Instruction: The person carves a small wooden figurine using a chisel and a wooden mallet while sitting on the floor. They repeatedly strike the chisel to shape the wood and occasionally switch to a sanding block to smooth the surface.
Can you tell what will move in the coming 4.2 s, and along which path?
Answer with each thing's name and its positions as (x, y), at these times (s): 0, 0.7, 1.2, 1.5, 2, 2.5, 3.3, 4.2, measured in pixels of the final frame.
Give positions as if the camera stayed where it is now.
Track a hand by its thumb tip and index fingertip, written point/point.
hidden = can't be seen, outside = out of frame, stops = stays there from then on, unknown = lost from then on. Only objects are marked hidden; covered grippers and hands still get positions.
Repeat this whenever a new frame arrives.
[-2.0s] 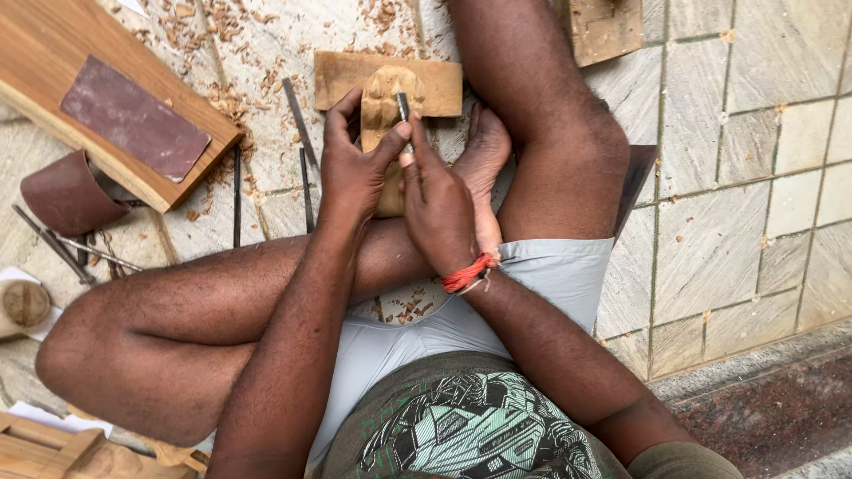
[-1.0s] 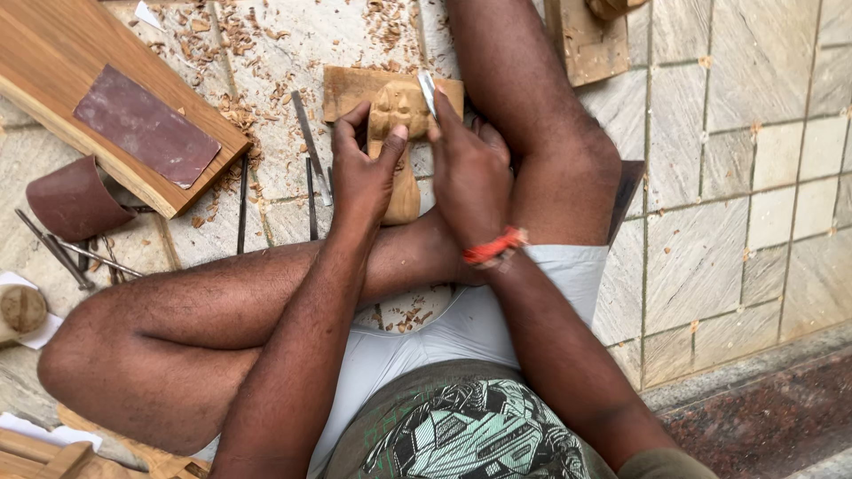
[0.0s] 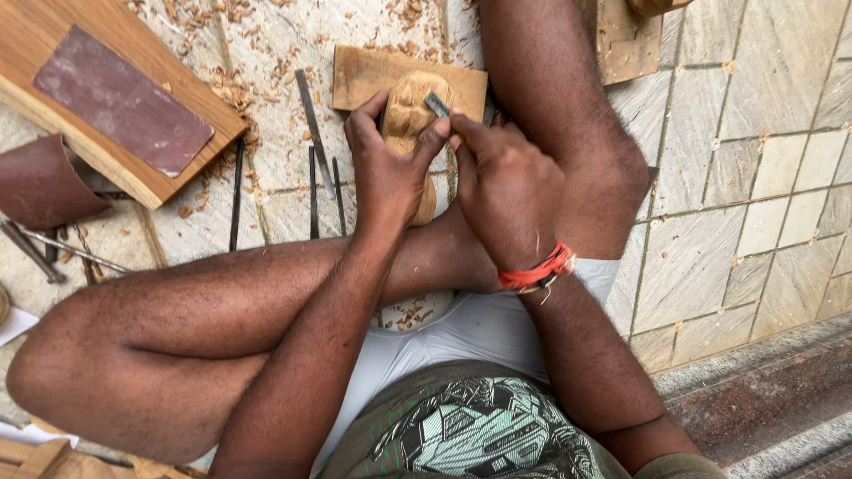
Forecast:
flat steel chisel: (441, 109) (440, 113) (437, 137) (437, 137) (441, 97) (468, 164) (387, 183) (351, 119)
dark wooden mallet bar: (650, 184) (650, 184) (650, 184) (650, 184) (650, 184) (650, 184) hidden (735, 193)
carved wooden paw figurine: (414, 137) (414, 147) (414, 156) (420, 155) (414, 172) stops
left hand: (447, 126)/(382, 99) (447, 126)/(383, 105) (413, 161)/(382, 99) (397, 156)/(378, 106) (343, 147)/(331, 112) (357, 194)/(360, 178) (409, 207)/(405, 202) (389, 119)/(371, 111)
right hand: (459, 142)/(459, 123) (454, 141)/(453, 123) (446, 153)/(446, 134) (447, 150)/(446, 131) (467, 113)/(455, 103) (478, 183)/(472, 158) (672, 231)/(654, 208) (652, 255)/(669, 228)

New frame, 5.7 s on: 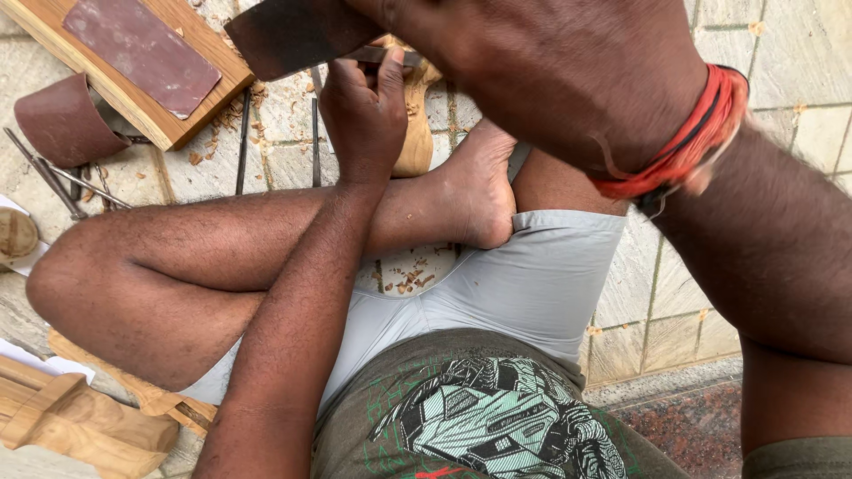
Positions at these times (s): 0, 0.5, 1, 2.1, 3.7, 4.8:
dark wooden mallet bar: hidden hidden hidden (386, 33) (686, 157) (637, 111)
left hand: (394, 50)/(373, 49) (395, 51)/(373, 52) (400, 54)/(376, 50) (404, 64)/(388, 59) unknown

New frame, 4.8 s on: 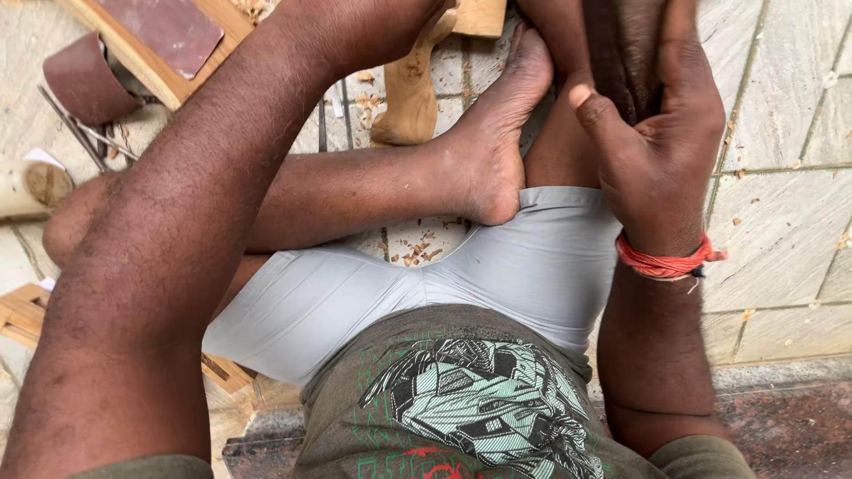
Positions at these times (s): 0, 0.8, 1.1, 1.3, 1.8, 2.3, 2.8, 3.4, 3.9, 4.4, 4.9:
flat steel chisel: hidden (436, 9) (439, 4) (434, 4) (436, 7) (442, 8) (439, 8) (431, 6) (457, 1) (294, 51) (287, 31)
dark wooden mallet bar: (626, 60) (640, 24) outside outside outside outside outside (592, 1) (574, 17) (646, 113) (667, 93)
left hand: (530, 28)/(579, 51) (552, 114)/(523, 38) (535, 71)/(518, 18) (521, 79)/(505, 5) (539, 120)/(500, 25) (521, 61)/(513, 39) (526, 89)/(507, 18) (551, 158)/(504, 14) (499, 29)/(527, 43) (535, 86)/(511, 30) (536, 183)/(522, 46)
right hand: (577, 101)/outside (588, 47)/outside (583, 0)/outside (569, 13)/outside (568, 22)/outside (598, 37)/outside (564, 24)/outside (557, 80)/outside (546, 94)/outside (608, 155)/(672, 83) (610, 138)/(692, 85)

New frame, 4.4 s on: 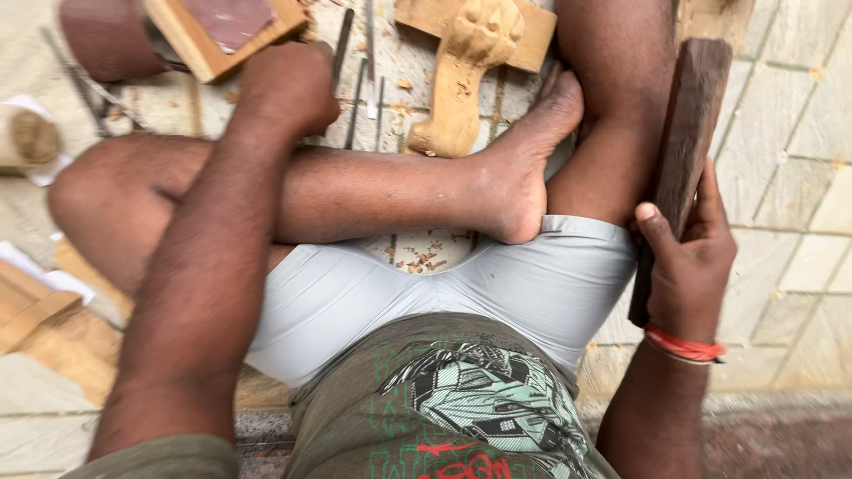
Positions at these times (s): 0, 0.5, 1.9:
flat steel chisel: (341, 56) (336, 35) (336, 35)
dark wooden mallet bar: (680, 173) (698, 158) (699, 145)
left hand: (578, 131)/(556, 75) (564, 219)/(575, 94) (494, 0)/outside
right hand: (644, 205)/(703, 150) (643, 189)/(719, 155) (644, 184)/(711, 137)

